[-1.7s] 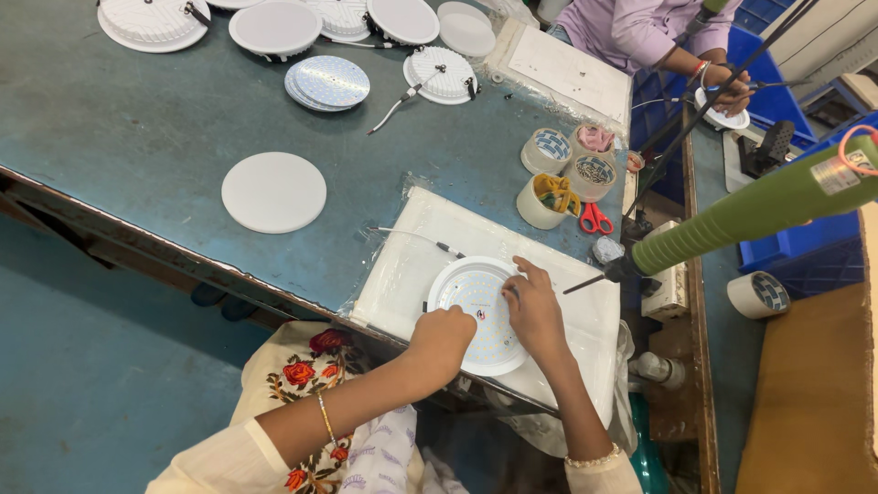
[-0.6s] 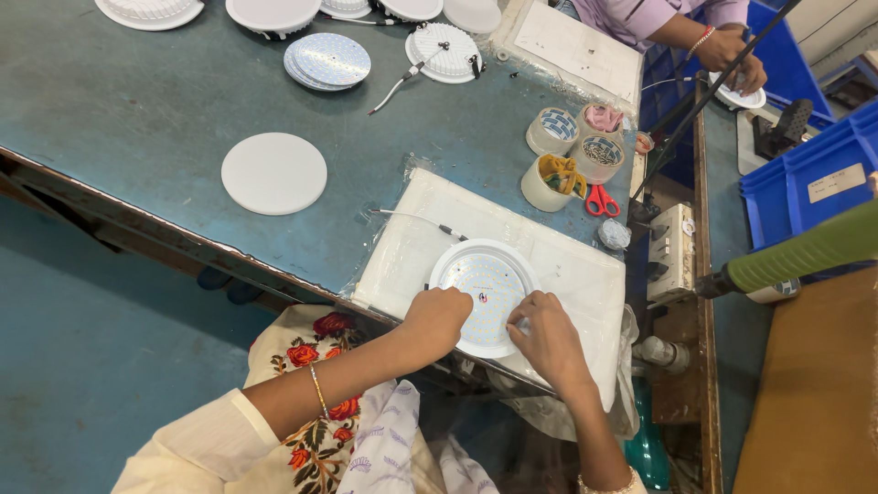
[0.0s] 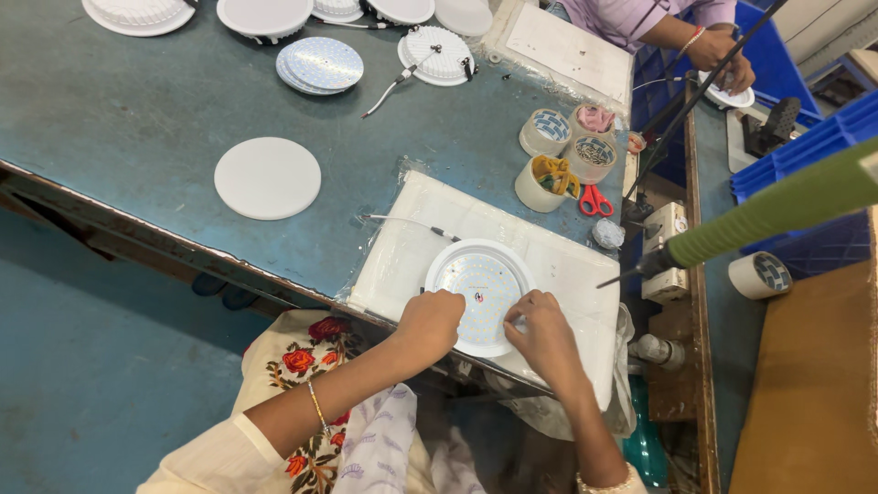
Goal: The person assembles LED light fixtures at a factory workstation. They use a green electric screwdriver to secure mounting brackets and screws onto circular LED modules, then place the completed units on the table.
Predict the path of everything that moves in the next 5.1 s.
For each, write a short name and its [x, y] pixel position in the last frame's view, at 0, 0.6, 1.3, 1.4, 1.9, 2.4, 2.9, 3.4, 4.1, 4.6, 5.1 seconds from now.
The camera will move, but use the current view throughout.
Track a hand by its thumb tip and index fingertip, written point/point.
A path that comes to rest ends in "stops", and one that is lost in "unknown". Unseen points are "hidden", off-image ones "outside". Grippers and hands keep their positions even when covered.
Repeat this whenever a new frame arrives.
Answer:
left hand: [453, 325]/[451, 320] [444, 267]/[426, 278] stops
right hand: [506, 329]/[508, 324] [502, 323]/[509, 325] [507, 323]/[511, 316] [504, 326]/[510, 322] [504, 324]/[511, 319] [485, 320]/[485, 307] [451, 325]/[457, 318] stops

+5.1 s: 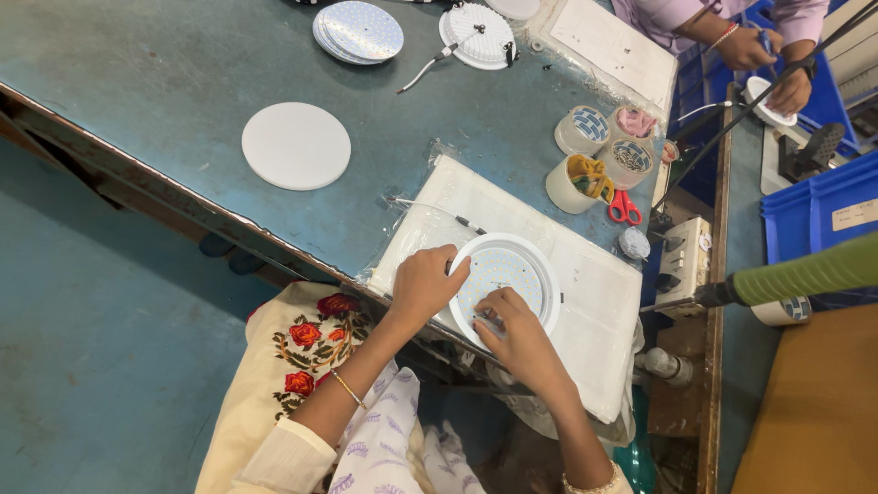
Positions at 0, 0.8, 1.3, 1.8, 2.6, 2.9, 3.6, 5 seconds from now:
white LED housing with exposed LED board: [503, 291] [519, 272] [538, 233] [550, 259] [568, 247] [595, 240] [620, 229] [489, 188]
left hand: [469, 261]/[454, 267] [463, 223]/[469, 216] [480, 226]/[500, 217] [511, 232]/[526, 232] [525, 236]/[544, 236] [508, 233]/[525, 235] [532, 195]/[553, 201] [467, 197]/[489, 183]
right hand: [480, 325]/[479, 310] [561, 289]/[562, 287] [567, 276]/[596, 262] [566, 298]/[582, 284] [590, 286]/[604, 274] [606, 277]/[618, 266] [645, 270]/[635, 259] [565, 350]/[555, 336]

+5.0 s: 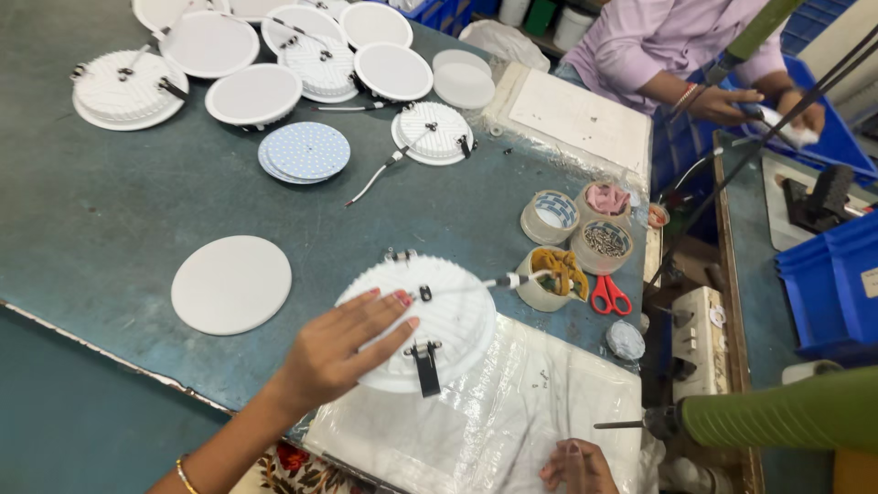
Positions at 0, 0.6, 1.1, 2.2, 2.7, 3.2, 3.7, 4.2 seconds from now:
white LED housing with exposed LED board: [417, 321] [414, 377] [422, 417] [439, 418] stops
green electric screwdriver: [796, 416] [796, 416] outside [526, 386] [501, 401] [533, 379] [542, 359] [544, 351]
small black cable clamp: [425, 294] [422, 350] hidden [447, 397] stops
left hand: [394, 335]/[415, 316] [408, 399]/[442, 375] [476, 486]/[460, 405] [443, 401]/[447, 385] [440, 401]/[444, 387] stops
right hand: [571, 450]/[558, 431] [619, 446]/[614, 438] outside [642, 381]/[563, 306] [516, 340]/[541, 322] [515, 320]/[539, 314] [512, 311]/[538, 302] [509, 313]/[538, 303]

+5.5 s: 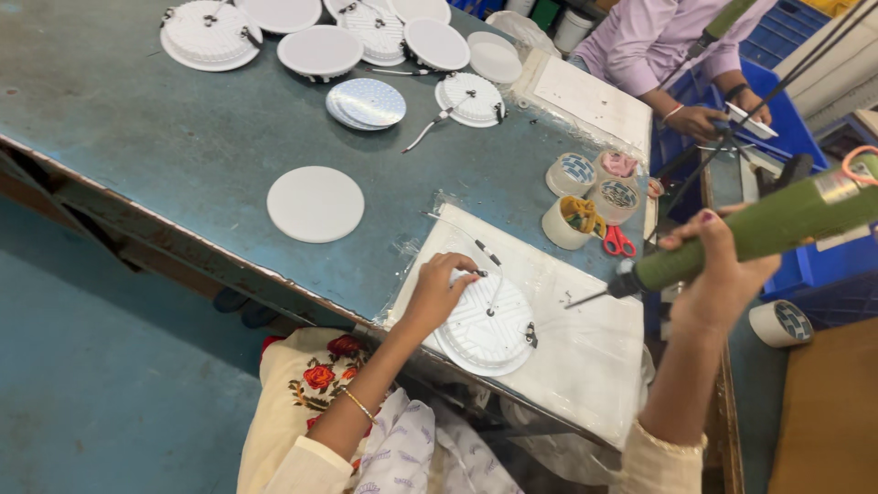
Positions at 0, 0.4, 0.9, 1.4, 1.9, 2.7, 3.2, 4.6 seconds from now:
white LED housing with exposed LED board: [486, 325] [486, 325] [478, 324] [495, 305] [498, 160] [513, 156] stops
green electric screwdriver: [761, 228] [786, 285] [830, 261] stops
small white LED fixture with diffuser and cable: [469, 99] [469, 99] [469, 99] [469, 99] [469, 99] [469, 99] [477, 86] [545, 363]
small black cable clamp: [479, 274] [546, 294] [556, 278] stops
left hand: [477, 277]/[473, 269] [551, 289]/[551, 277] [455, 287]/[422, 287] [491, 275]/[487, 272] [513, 179]/[518, 169] [435, 122]/[427, 117] [475, 41]/[465, 39] [548, 385]/[551, 319]
right hand: [705, 218]/[719, 216] [739, 271]/[756, 261] [521, 341]/[541, 325] [536, 340]/[550, 324] [548, 352]/[550, 344] [541, 318]/[544, 317] [537, 340]/[539, 338] [558, 385]/[562, 343]

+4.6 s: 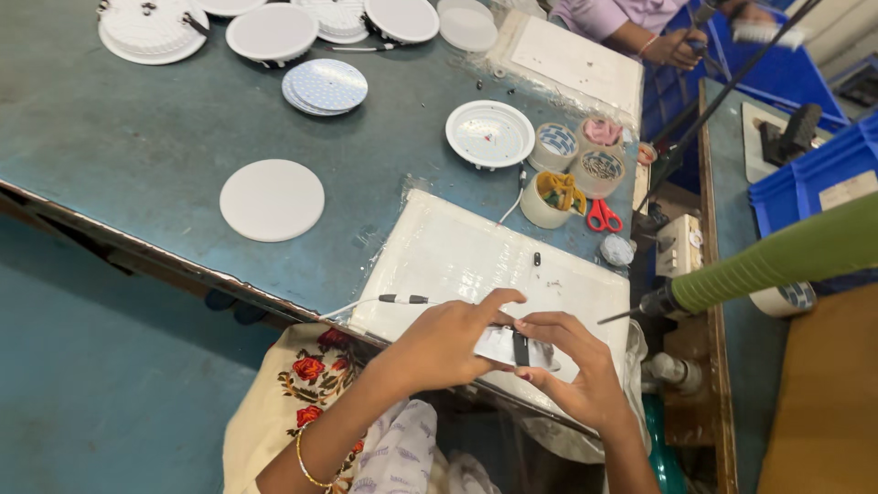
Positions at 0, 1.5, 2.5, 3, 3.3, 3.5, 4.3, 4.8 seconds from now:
green electric screwdriver: [782, 258] [792, 429] [787, 406] [779, 423] [780, 416] [788, 397] [758, 237] [794, 194]
small white LED fixture with diffuser and cable: [510, 349] [504, 335] [503, 334] [501, 333] [502, 334] [501, 335] [488, 341] [488, 342]
left hand: [510, 372]/[513, 304] [514, 362]/[534, 323] [513, 360]/[533, 321] [519, 356]/[537, 318] [515, 359]/[536, 321] [514, 361]/[533, 325] [493, 370]/[511, 347] [500, 372]/[514, 349]
right hand: [518, 372]/[524, 329] [867, 468]/[861, 471] [866, 436]/[846, 429] [826, 476]/[837, 435] [816, 470]/[824, 434] [845, 452]/[831, 412] [691, 240]/[708, 214] [577, 282]/[569, 280]

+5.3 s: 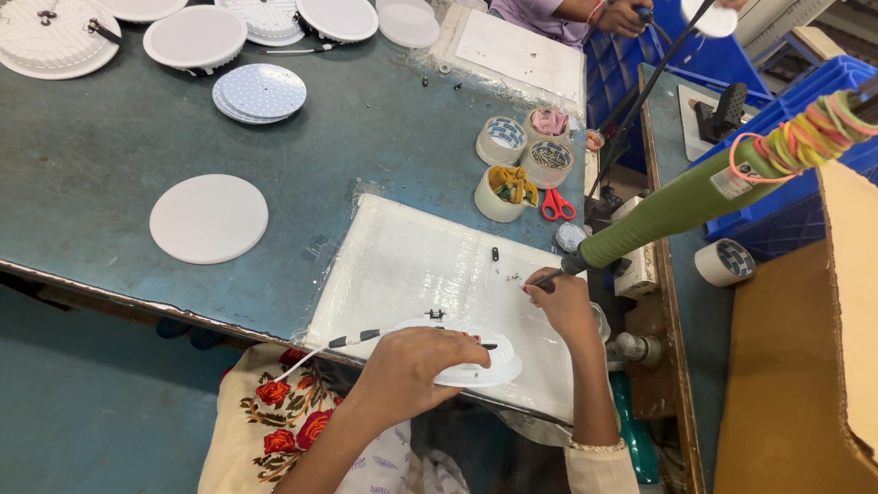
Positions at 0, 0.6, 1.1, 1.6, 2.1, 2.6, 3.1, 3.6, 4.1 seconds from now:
green electric screwdriver: [679, 206] [813, 238] [813, 238] [813, 238] [813, 238] [735, 247] [678, 435] [645, 419] [668, 447]
small white LED fixture with diffuser and cable: [456, 354] [431, 303] [425, 297] [447, 342] [443, 352] [445, 346] [440, 347] stops
left hand: [469, 382]/[479, 357] [442, 323]/[410, 260] [394, 303]/[348, 248] [447, 359]/[458, 296] [433, 368]/[464, 334] [445, 365]/[467, 334] [453, 364]/[472, 329] stops
right hand: [528, 290]/[528, 288] [584, 320]/[584, 319] [463, 321]/[478, 282] [454, 368]/[460, 328] [495, 303]/[489, 317] [700, 215]/[696, 232] [728, 355]/[709, 352] [702, 338]/[691, 339] [696, 356]/[696, 352]

